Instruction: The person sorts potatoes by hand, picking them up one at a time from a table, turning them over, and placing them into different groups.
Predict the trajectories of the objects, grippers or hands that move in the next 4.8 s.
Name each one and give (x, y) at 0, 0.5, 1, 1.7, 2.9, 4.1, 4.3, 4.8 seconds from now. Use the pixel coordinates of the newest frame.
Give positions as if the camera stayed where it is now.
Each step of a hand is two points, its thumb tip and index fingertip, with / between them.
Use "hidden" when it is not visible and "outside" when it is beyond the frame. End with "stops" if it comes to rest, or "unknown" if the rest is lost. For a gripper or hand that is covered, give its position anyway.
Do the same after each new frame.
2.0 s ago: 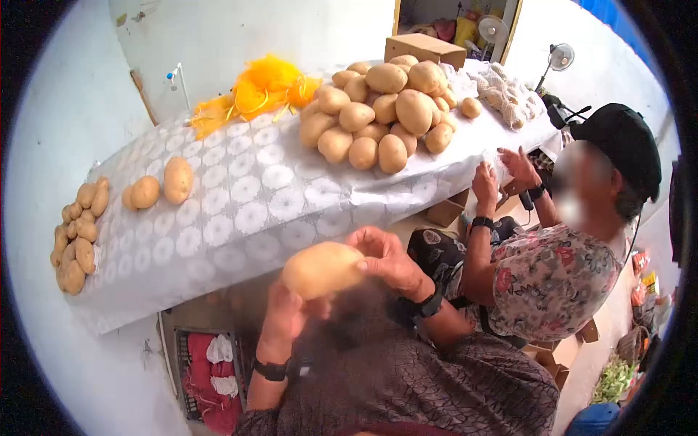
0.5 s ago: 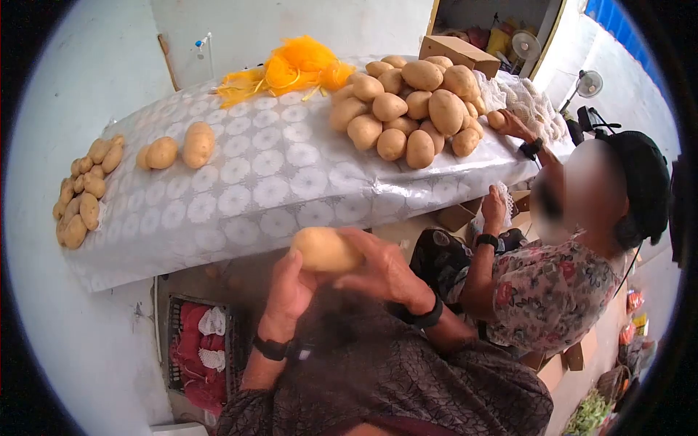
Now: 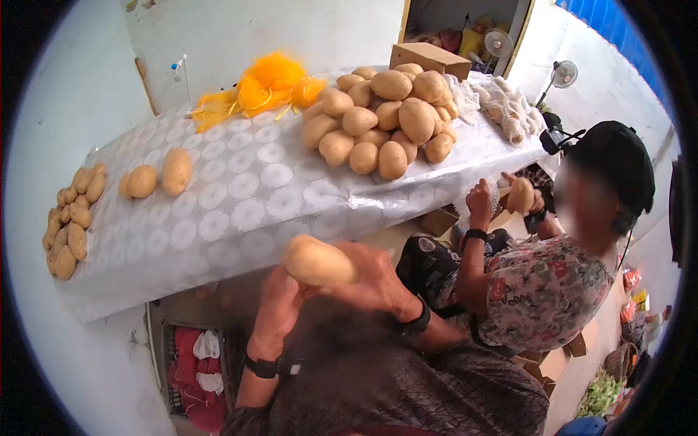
oblong tan potato: (318, 263) (314, 263) (312, 258) (332, 241) (388, 201) (381, 132) stops
left hand: (286, 275)/(305, 252) (295, 274)/(312, 252) (314, 269)/(307, 248) (313, 276)/(318, 244) (329, 279)/(332, 262) (290, 273)/(290, 259) (247, 248)/(242, 235) (184, 177)/(166, 159)
right hand: (326, 290)/(333, 248) (327, 286)/(331, 255) (320, 288)/(327, 237) (345, 253)/(345, 219) (398, 205)/(381, 193) (381, 157)/(402, 137) (362, 185)/(381, 160) (334, 222)/(340, 203)

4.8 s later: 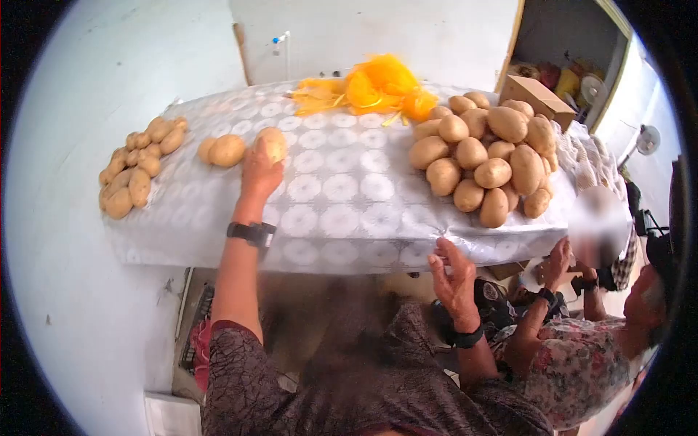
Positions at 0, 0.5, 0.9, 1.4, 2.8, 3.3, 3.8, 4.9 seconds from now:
large long potato: (269, 146) (268, 145) (274, 157) (310, 218) (422, 285) (448, 293) (429, 290) (400, 333)
left hand: (279, 161)/(262, 138) (280, 158)/(264, 131) (280, 172)/(261, 147) (280, 226)/(304, 210) (427, 327)/(407, 282) (417, 342)/(399, 286) (432, 336)/(413, 283) (348, 324)/(396, 318)
right hand: (430, 257)/(441, 240) (434, 270)/(438, 260) (422, 286)/(425, 276) (423, 299)/(423, 282) (415, 324)/(422, 273) (474, 327)/(449, 278) (431, 315)/(432, 282) (443, 344)/(430, 297)

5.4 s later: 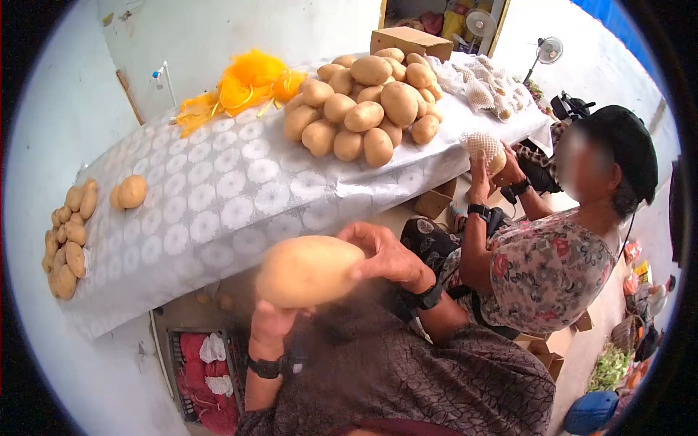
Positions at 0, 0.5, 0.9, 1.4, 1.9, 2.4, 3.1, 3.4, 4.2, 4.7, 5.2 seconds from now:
large long potato: (310, 271) (315, 278) (337, 271) (396, 212) (460, 134) (460, 125) (461, 119) (456, 122) (479, 161) stops
oval tan potato: (116, 197) (116, 197) (116, 197) (116, 197) (116, 197) (116, 197) (116, 197) (116, 197) (116, 197) (117, 196) (128, 189)
left hand: (255, 306)/(291, 260) (284, 307)/(301, 264) (315, 287)/(319, 269) (349, 272)/(348, 255) (332, 281)/(333, 272) (331, 280)/(333, 274) (326, 283)/(328, 276) (320, 289)/(322, 279) (139, 215)/(125, 207) (137, 194)/(122, 189) (120, 198)/(123, 184)
right hand: (347, 277)/(338, 242) (348, 297)/(326, 258) (365, 293)/(334, 259) (422, 230)/(389, 211) (467, 134)/(462, 130) (455, 124)/(465, 130) (456, 125)/(460, 124) (453, 128)/(455, 126) (355, 175)/(354, 173) (306, 203)/(309, 199) (312, 213)/(313, 205)

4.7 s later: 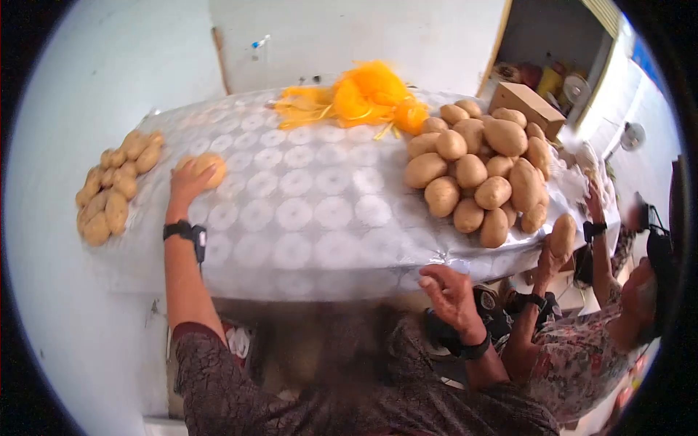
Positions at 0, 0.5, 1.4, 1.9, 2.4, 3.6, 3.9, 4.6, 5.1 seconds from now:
round tan potato: (208, 170) (200, 176) (242, 187) (280, 199) (270, 207) (394, 323) (401, 342) (403, 352) (397, 353)
oval tan potato: (187, 167) (203, 165) (237, 161) (270, 168) (267, 176) stops
left hand: (211, 174)/(195, 161) (189, 167)/(196, 153) (243, 174)/(243, 168) (298, 189)/(271, 173) (283, 210)/(270, 184) (389, 346)/(380, 297) (413, 373)/(384, 327) (410, 375)/(388, 346) (383, 364)/(383, 321)
right hand: (427, 277)/(427, 270) (423, 282)/(425, 273) (402, 296)/(404, 287) (367, 280)/(371, 250) (371, 306)/(373, 288) (424, 346)/(414, 314) (427, 374)/(412, 329) (428, 384)/(420, 332) (410, 391)/(432, 328)

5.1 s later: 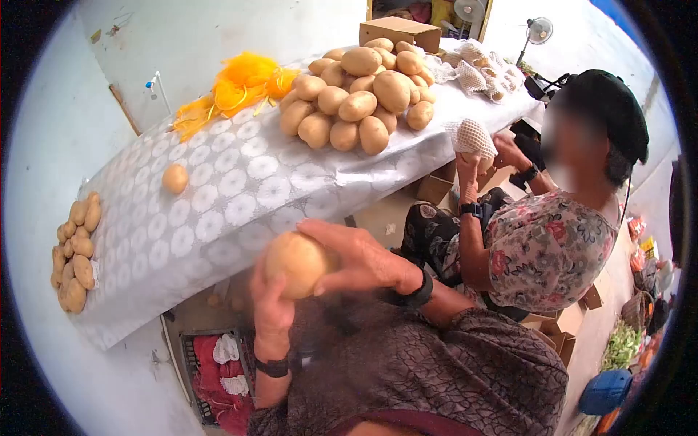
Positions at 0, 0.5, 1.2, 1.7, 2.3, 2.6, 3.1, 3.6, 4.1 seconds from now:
round tan potato: (298, 265) (310, 297) (326, 259) (339, 241) (324, 253) (331, 254) (376, 213) (397, 208) (447, 126)
left hand: (280, 274)/(276, 241) (298, 298)/(292, 263) (294, 275)/(308, 257) (324, 260)/(324, 246) (301, 269)/(310, 242) (314, 277)/(316, 243) (369, 250)/(346, 202) (397, 269)/(368, 213) (347, 257)/(344, 235)
right hand: (318, 294)/(304, 223) (337, 328)/(296, 267) (335, 262)/(319, 238) (353, 231)/(334, 226) (339, 285)/(334, 218) (347, 290)/(337, 215) (391, 235)/(374, 189) (421, 216)/(386, 194) (464, 131)/(454, 113)

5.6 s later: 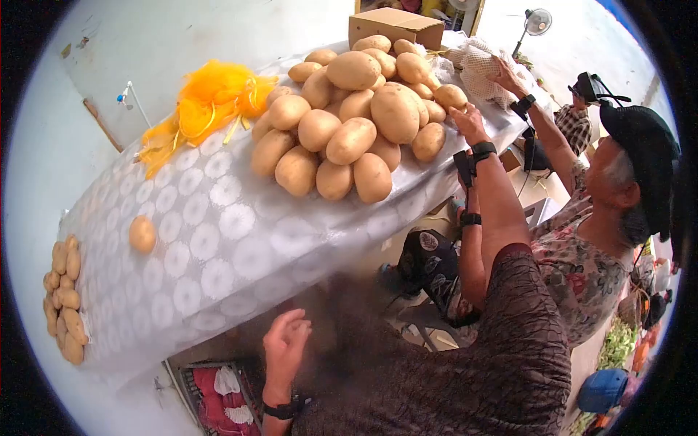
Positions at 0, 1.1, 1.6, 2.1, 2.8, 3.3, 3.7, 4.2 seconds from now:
oval tan potato: (142, 234) (148, 225) (150, 223) (201, 261) (270, 345) (310, 340) (323, 341) (319, 330)
left hand: (304, 326)/(302, 313) (156, 230)/(143, 212) (161, 226)/(138, 212) (163, 271)/(207, 243) (262, 389)/(245, 317) (329, 361)/(285, 348) (338, 360)/(296, 352) (338, 354)/(290, 322)
right hand: (447, 106)/(456, 104) (388, 198)/(384, 189) (366, 251)/(372, 239) (354, 280)/(355, 269) (335, 339)/(321, 313) (330, 370)/(308, 329) (346, 373)/(318, 334) (341, 363)/(321, 322)

